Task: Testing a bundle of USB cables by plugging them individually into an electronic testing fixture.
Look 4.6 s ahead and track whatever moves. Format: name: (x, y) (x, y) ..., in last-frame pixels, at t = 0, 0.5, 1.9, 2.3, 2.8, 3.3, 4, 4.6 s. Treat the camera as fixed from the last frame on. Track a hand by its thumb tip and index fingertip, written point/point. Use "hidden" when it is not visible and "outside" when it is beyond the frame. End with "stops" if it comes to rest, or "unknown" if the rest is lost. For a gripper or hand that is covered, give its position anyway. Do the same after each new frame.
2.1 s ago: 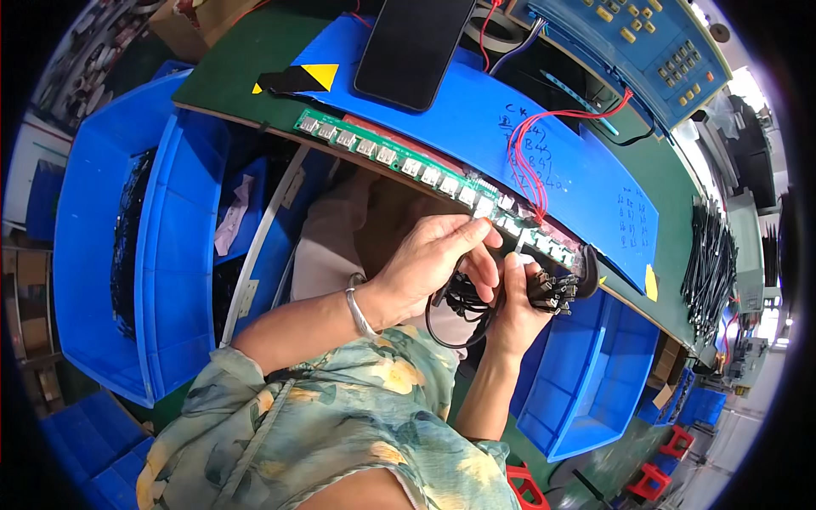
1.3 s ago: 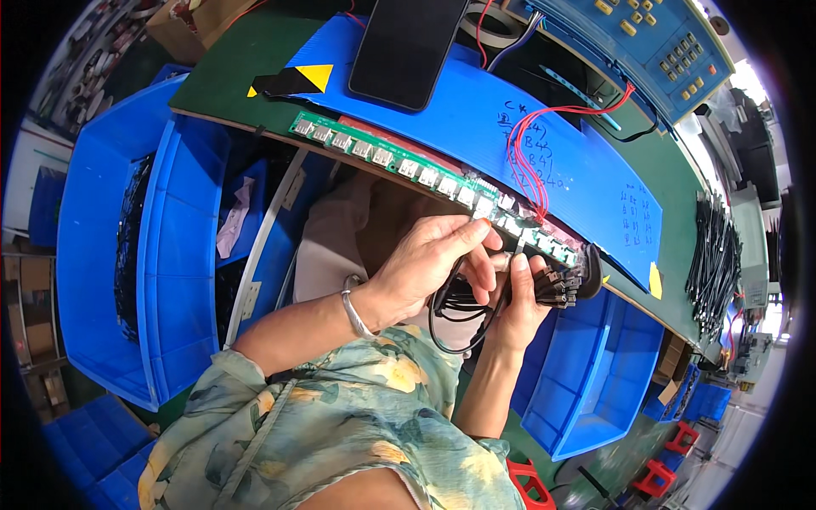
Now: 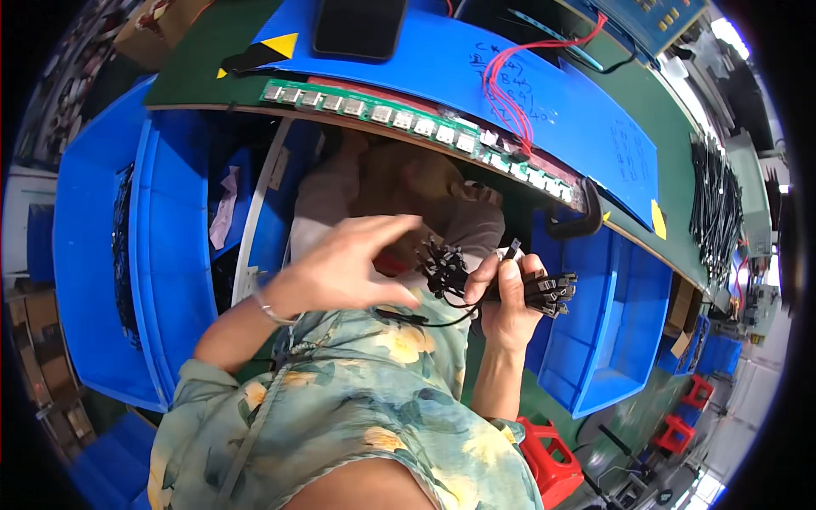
bundle of black USB cables: (500, 283) (495, 273) (563, 340) (665, 316) (740, 213) (716, 202) hidden hidden
left hand: (409, 295)/(404, 240) (478, 310)/(470, 293) (452, 382)/(472, 380) (582, 311)/(608, 298) (593, 270)/(613, 244) (596, 275)/(603, 252) (608, 277)/(628, 258) (130, 261)/(136, 241)
right hand: (503, 262)/(506, 275) (472, 274)/(502, 222) (548, 344)/(538, 367) (646, 317)/(647, 320) (734, 214)/(735, 224) (700, 176)/(721, 188) (273, 52)/(295, 32) (408, 274)/(406, 277)

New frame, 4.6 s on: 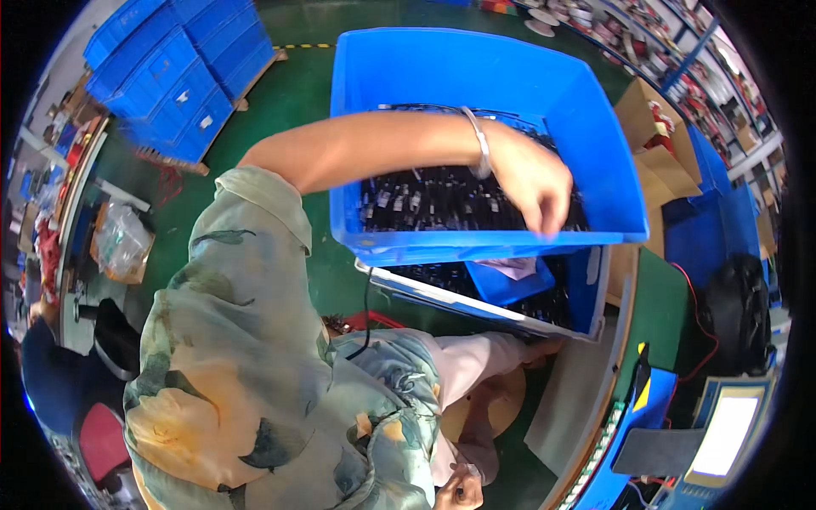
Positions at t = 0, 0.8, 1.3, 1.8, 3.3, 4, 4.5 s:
bundle of black USB cables with blue-tipped plugs: hidden (450, 203) (457, 215) (485, 177) (588, 384) (717, 252) (715, 288)
left hand: (527, 244)/(540, 250) (420, 216)/(452, 221) (436, 223)/(456, 212) (470, 190)/(483, 184) (620, 425)/(621, 412) (681, 314)/(683, 309) (660, 315)/(667, 310)
right hand: (462, 470)/(460, 468) (451, 432)/(451, 433) (451, 430)/(446, 434) (446, 431)/(441, 436) (523, 356)/(520, 365) (450, 392)/(453, 388) (450, 406)/(452, 404)

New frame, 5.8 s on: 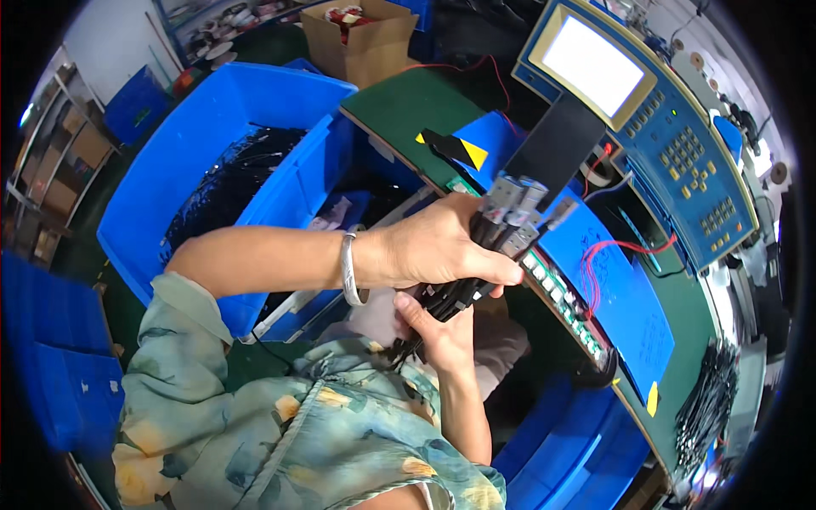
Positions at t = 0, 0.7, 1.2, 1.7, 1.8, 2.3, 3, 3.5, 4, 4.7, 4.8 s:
bundle of black USB cables with blue-tipped plugs: (469, 261) (453, 303) (468, 285) (486, 298) (520, 298) (559, 89) (445, 22) (419, 42) (435, 14) (391, 20) (398, 8)
left hand: (515, 281)/(513, 266) (492, 325)/(492, 320) (503, 301)/(503, 295) (474, 339)/(476, 335) (444, 400)/(448, 388) (519, 129)/(517, 109) (471, 33)/(464, 43) (465, 11)/(460, 20) (474, 3)/(466, 11) outside outside
right hand: (398, 300)/(413, 280) (562, 300)/(587, 256) (478, 325)/(548, 249) (493, 343)/(508, 350) (534, 333)/(554, 331) (544, 94)/(540, 93) (467, 38)/(456, 18) (442, 1)/outside outside (440, 13)/outside (441, 74)/(471, 20)

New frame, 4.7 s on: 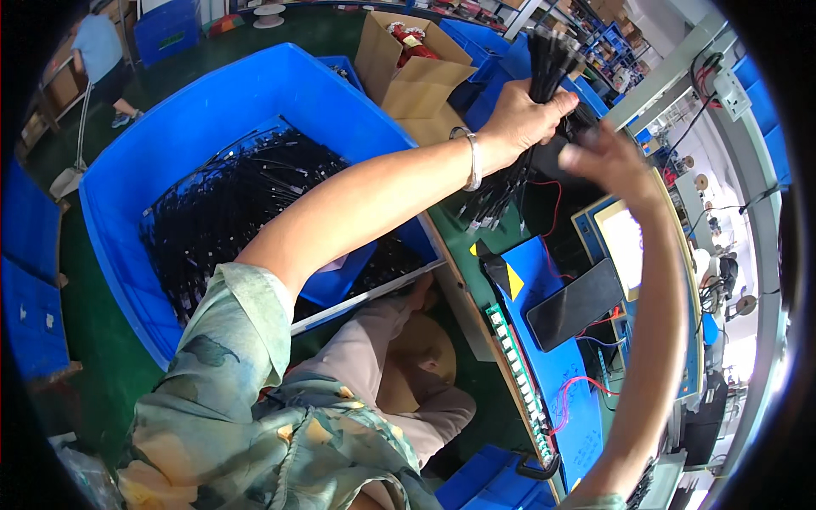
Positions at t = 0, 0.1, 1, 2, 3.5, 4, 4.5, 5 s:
bundle of black USB cables with blue-tipped plugs: (523, 134) (538, 128) (559, 309) (429, 430) (461, 390) (428, 389) (431, 418) (436, 421)
left hand: (586, 105)/(576, 112) (586, 88)/(578, 99) (381, 340)/(406, 338) (469, 465)/(492, 448) (481, 420)/(484, 409) (457, 402)/(458, 390) (465, 429)/(467, 411) (465, 430)/(467, 418)
right hand: (569, 158)/(607, 120) (531, 207)/(572, 153) (633, 347)/(663, 316) (505, 423)/(511, 406) (565, 495)/(587, 454) unknown

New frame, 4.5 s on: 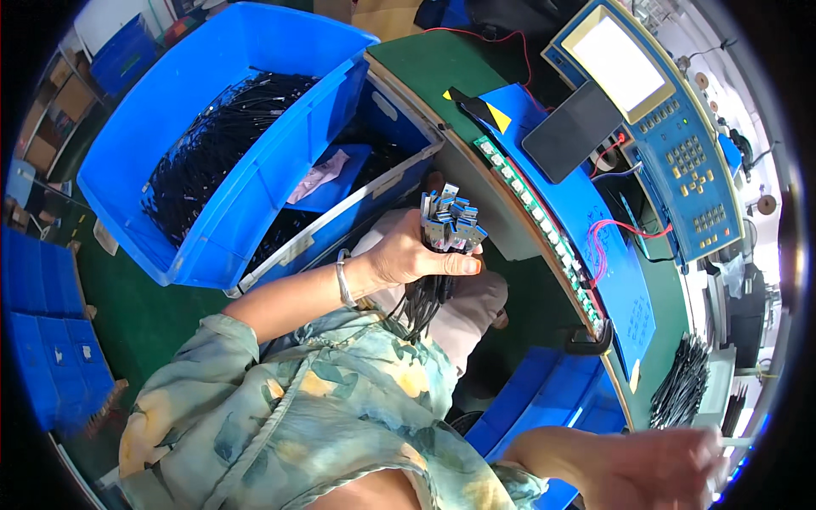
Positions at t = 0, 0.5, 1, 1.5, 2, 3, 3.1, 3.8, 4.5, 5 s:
bundle of black USB cables with blue-tipped plugs: (436, 261) (443, 264) (457, 257) (449, 251) (504, 307) (501, 316) (501, 315) (500, 297) (510, 275) (522, 269)
single black USB cable: hidden hidden hidden hidden (503, 353) (512, 342) (511, 341) (507, 347) (487, 345) (498, 353)
left hand: (478, 266)/(476, 247) (479, 269)/(478, 256) (486, 264)/(490, 250) (484, 231)/(492, 227) (547, 283)/(544, 282) (531, 305)/(534, 297) (529, 302)/(531, 297) (531, 296)/(529, 298) (540, 286)/(535, 281) (555, 271)/(553, 271)
right hand: outside/(681, 494) (613, 407)/(613, 394) (488, 333)/(491, 329) (490, 335)/(492, 331) (500, 347)/(497, 367) (545, 301)/(545, 300) (546, 301)/(547, 299) (538, 315)/(534, 314) (498, 318)/(507, 321) (488, 399)/(491, 402)

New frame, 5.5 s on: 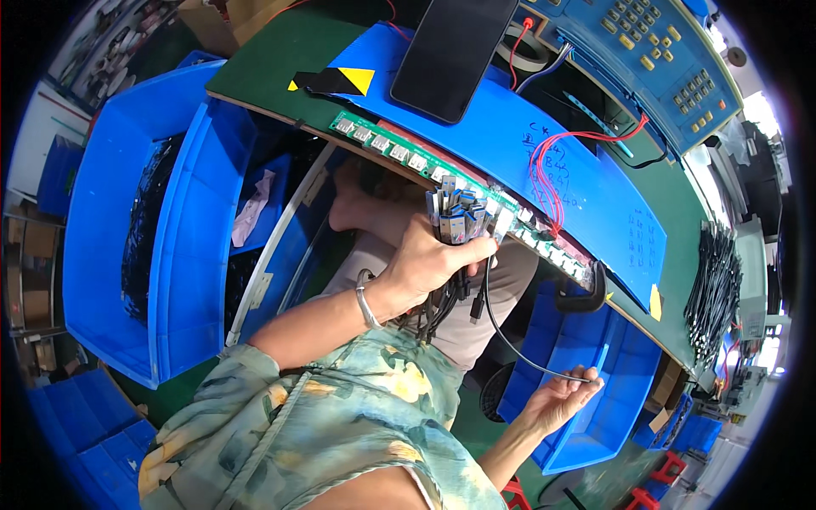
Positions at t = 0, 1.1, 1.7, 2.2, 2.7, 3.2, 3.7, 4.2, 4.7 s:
bundle of black USB cables with blue-tipped plugs: (450, 252) (450, 251) (451, 251) (432, 265) (442, 282) (435, 270) (426, 280) (412, 296) (443, 269)
single black USB cable: (510, 347) (459, 344) (465, 346) (429, 383) (459, 342) (477, 344) (495, 346) (529, 367) (545, 360)
single black USB cable: hidden hidden hidden hidden hidden hidden (460, 330) (485, 351) (521, 343)
left hand: (493, 244)/(491, 248) (492, 241)/(487, 240) (492, 238)/(488, 242) (473, 258)/(470, 254) (478, 298)/(480, 281) (477, 270)/(478, 262) (472, 284)/(478, 291) (458, 302)/(453, 303) (490, 261)/(482, 261)
right hand: (593, 386)/(597, 376) (532, 270)/(519, 272) (544, 269)/(522, 266) (494, 355)/(472, 376) (499, 286)/(507, 280) (524, 289)/(517, 307) (500, 316)/(485, 341) (562, 347)/(549, 360) (620, 363)/(609, 354)

